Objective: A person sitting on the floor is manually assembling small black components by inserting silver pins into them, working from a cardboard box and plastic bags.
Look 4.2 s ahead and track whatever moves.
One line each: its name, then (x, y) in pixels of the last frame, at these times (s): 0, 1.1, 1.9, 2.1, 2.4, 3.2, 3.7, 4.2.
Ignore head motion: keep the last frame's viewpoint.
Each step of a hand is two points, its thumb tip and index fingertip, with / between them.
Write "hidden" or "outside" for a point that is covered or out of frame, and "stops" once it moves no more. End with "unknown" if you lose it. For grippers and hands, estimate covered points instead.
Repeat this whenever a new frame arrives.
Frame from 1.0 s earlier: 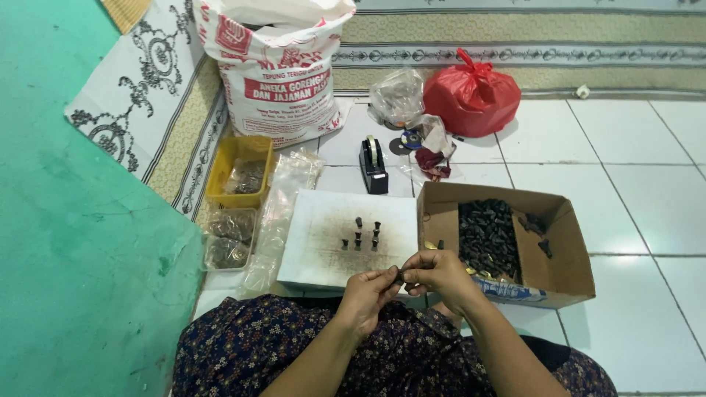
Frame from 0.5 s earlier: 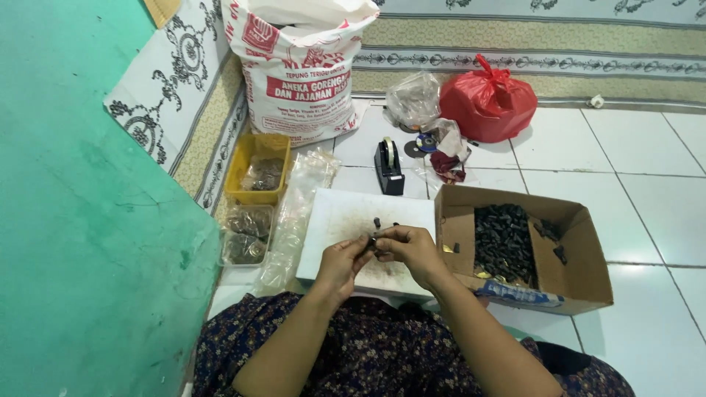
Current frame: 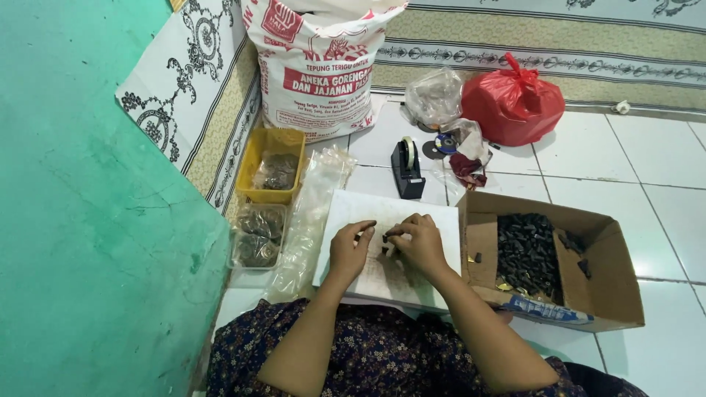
small black plastic component: hidden hidden hidden (532, 256) (522, 259) (490, 258) (469, 275) (445, 275)
left hand: (371, 226)/(375, 222) (479, 229)/(489, 218) (519, 260)/(514, 256) (528, 261)/(522, 256) (528, 261)/(522, 256) (485, 257)/(487, 257) (461, 269)/(466, 270) (444, 273)/(444, 268)
right hand: (392, 236)/(392, 233) (560, 246)/(558, 243) (545, 256)/(544, 260) (534, 253)/(534, 255) (524, 253)/(523, 256) (499, 247)/(498, 251) (476, 263)/(479, 264) (449, 271)/(447, 270)

